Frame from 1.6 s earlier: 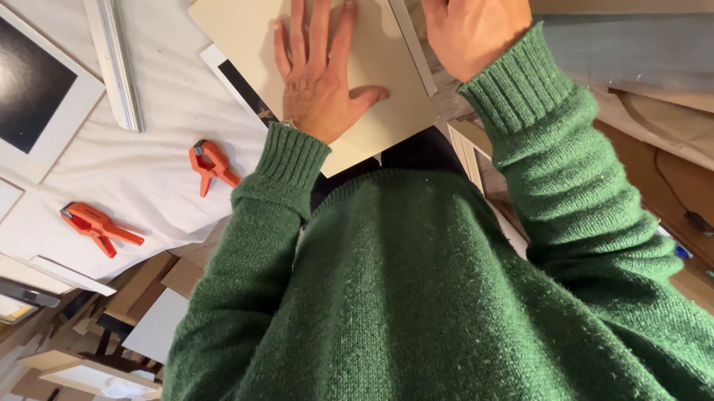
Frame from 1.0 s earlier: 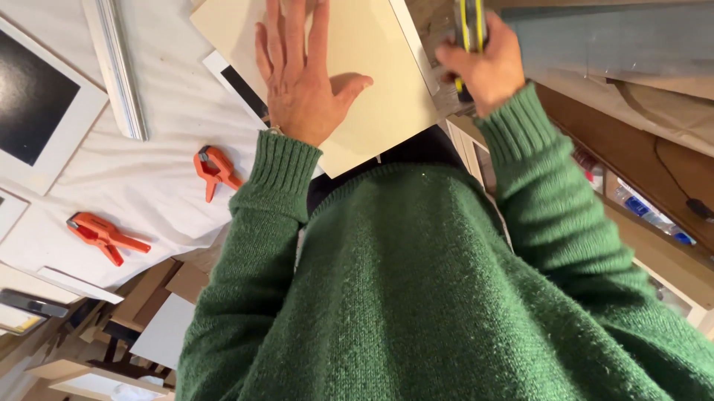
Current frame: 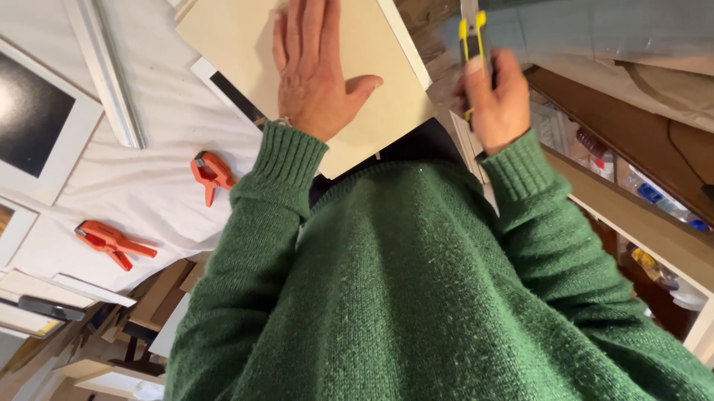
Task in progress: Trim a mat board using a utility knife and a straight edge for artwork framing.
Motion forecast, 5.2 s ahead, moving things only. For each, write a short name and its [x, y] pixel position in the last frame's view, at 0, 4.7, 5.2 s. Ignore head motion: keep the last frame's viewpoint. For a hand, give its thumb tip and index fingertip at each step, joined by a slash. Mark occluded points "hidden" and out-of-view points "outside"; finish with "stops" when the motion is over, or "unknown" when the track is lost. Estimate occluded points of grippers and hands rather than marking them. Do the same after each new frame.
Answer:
yellow and black utility knife: [474, 50] [487, 90] [571, 208]
right hand: [463, 70]/[469, 66] [529, 129]/[520, 112] [567, 176]/[563, 167]

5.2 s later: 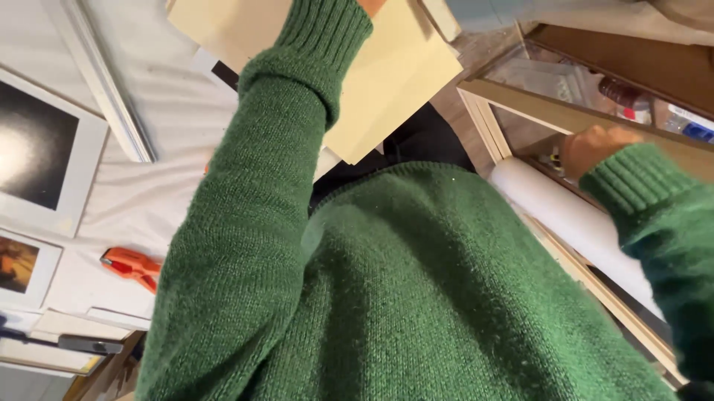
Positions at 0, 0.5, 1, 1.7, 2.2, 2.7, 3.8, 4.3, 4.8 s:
yellow and black utility knife: [557, 158] [533, 126] [546, 123] [566, 118] [448, 97] [169, 113] stops
cream mat sheets: [348, 58] [348, 58] [348, 58] [348, 58] [348, 58] [348, 58] outside hidden outside
thin cream offcut strip: hidden hidden [120, 295] [119, 277] [125, 267] [127, 278] stops
right hand: [548, 126]/[544, 119] [542, 125]/[544, 116] [536, 82]/[528, 76] [560, 123]/[559, 111] [444, 110]/[452, 85] [267, 95]/[269, 86] outside outside [377, 53]/[370, 23]

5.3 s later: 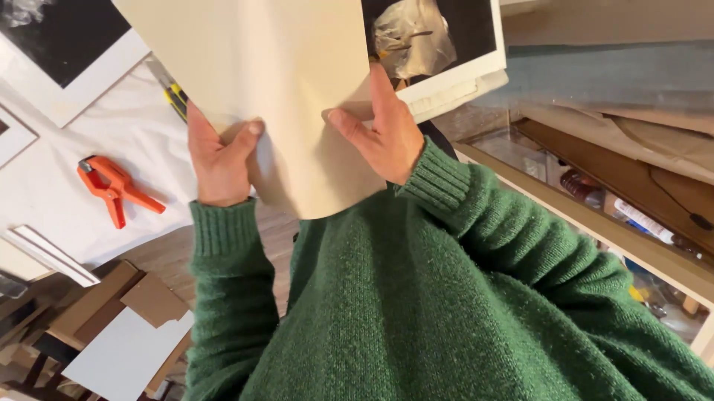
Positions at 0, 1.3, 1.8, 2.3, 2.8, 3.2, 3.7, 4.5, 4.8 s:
cream mat sheets: [273, 84] [140, 228] [113, 232] [137, 195] [122, 179] stops
white-bordered photo print of a plastic-wrapped object: [418, 39] [418, 39] [418, 39] [418, 39] [418, 39] [383, 40] [390, 49] [393, 63] [399, 65]
left hand: [257, 123]/[220, 78] [154, 265]/[153, 255] [138, 264]/[146, 248] [163, 236]/[177, 220] [254, 159]/[264, 151] [274, 58]/[296, 44] [281, 95]/[291, 75] [307, 94]/[312, 75] [312, 94]/[317, 74]
right hand: [335, 116]/[347, 73] [229, 158]/[203, 148] [206, 177]/[207, 155] [323, 180]/[331, 173] [541, 3]/[531, 9] outside outside [500, 7]/[456, 16] [496, 16]/[456, 23]

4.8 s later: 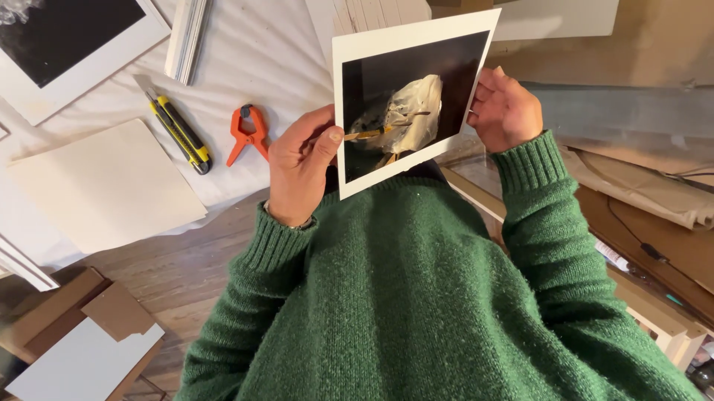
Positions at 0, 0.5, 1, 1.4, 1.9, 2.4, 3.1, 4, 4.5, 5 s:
white-bordered photo print of a plastic-wrapped object: [411, 102] [411, 101] [413, 100] [410, 97] [406, 94] [384, 97] [388, 98] [390, 97] [383, 94] [377, 80]
left hand: [338, 130]/[342, 110] [336, 129]/[340, 108] [336, 124]/[341, 103] [337, 122]/[342, 99] [325, 110]/[334, 90] [291, 111]/[303, 90] [301, 116]/[312, 96] [297, 114]/[310, 93] [295, 112]/[309, 92] [287, 98]/[297, 74]
right hand: [501, 69]/[463, 68] [502, 68]/[462, 67] [502, 69]/[463, 68] [499, 68]/[458, 65] [503, 72]/[464, 68] [496, 83]/[457, 70] [491, 82]/[455, 71] [494, 82]/[458, 73] [491, 82]/[462, 78] [488, 101]/[456, 88]

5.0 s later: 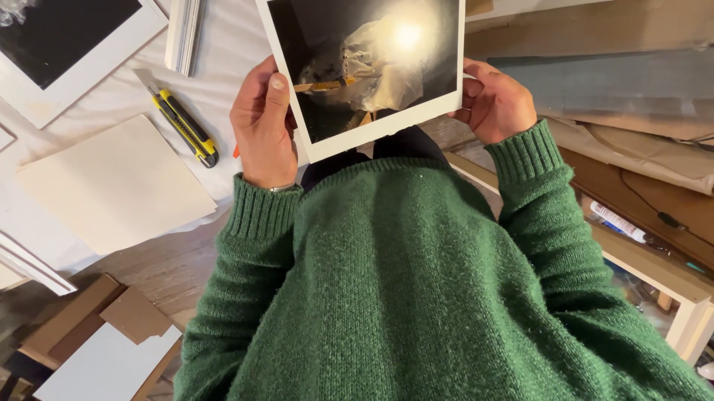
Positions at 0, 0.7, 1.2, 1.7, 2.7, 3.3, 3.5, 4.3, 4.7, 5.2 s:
white-bordered photo print of a plastic-wrapped object: [370, 58] [411, 45] [412, 48] [402, 46] [424, 39] [452, 40] [433, 54] [415, 42] [413, 41] [414, 32]
left hand: [277, 78]/[286, 54] [334, 43]/[345, 23] [329, 46]/[338, 28] [312, 64]/[321, 44] [346, 103]/[320, 59] [393, 134]/[384, 102] [382, 137]/[380, 115] [357, 126]/[353, 110] [364, 123]/[356, 99] [397, 142]/[398, 129]
right hand: [487, 70]/[454, 60] [501, 77]/[477, 61] [504, 79]/[480, 69] [514, 70]/[488, 61] [537, 46]/[503, 43] outside outside [509, 74]/[501, 52] [499, 77]/[496, 46] [507, 59]/[508, 35]

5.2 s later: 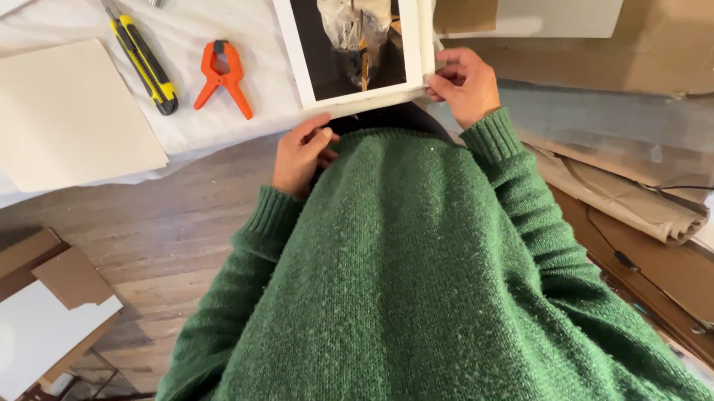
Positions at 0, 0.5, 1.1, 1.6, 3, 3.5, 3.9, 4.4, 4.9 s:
white-bordered photo print of a plastic-wrapped object: [353, 33] [349, 34] [348, 32] [356, 33] [353, 24] [354, 25] outside stops
left hand: [324, 133]/[329, 122] [329, 126]/[333, 112] [325, 127]/[330, 118] [295, 86]/[286, 56] [297, 84]/[292, 47] [300, 86]/[295, 50] [263, 51]/[258, 20] outside outside
right hand: [432, 80]/[437, 59] [429, 83]/[431, 53] [429, 87]/[430, 57] [428, 89]/[427, 53] [423, 94]/[424, 53] [422, 94]/[423, 54] [436, 91]/[448, 60] [443, 101]/[449, 89] [423, 107]/[427, 98]

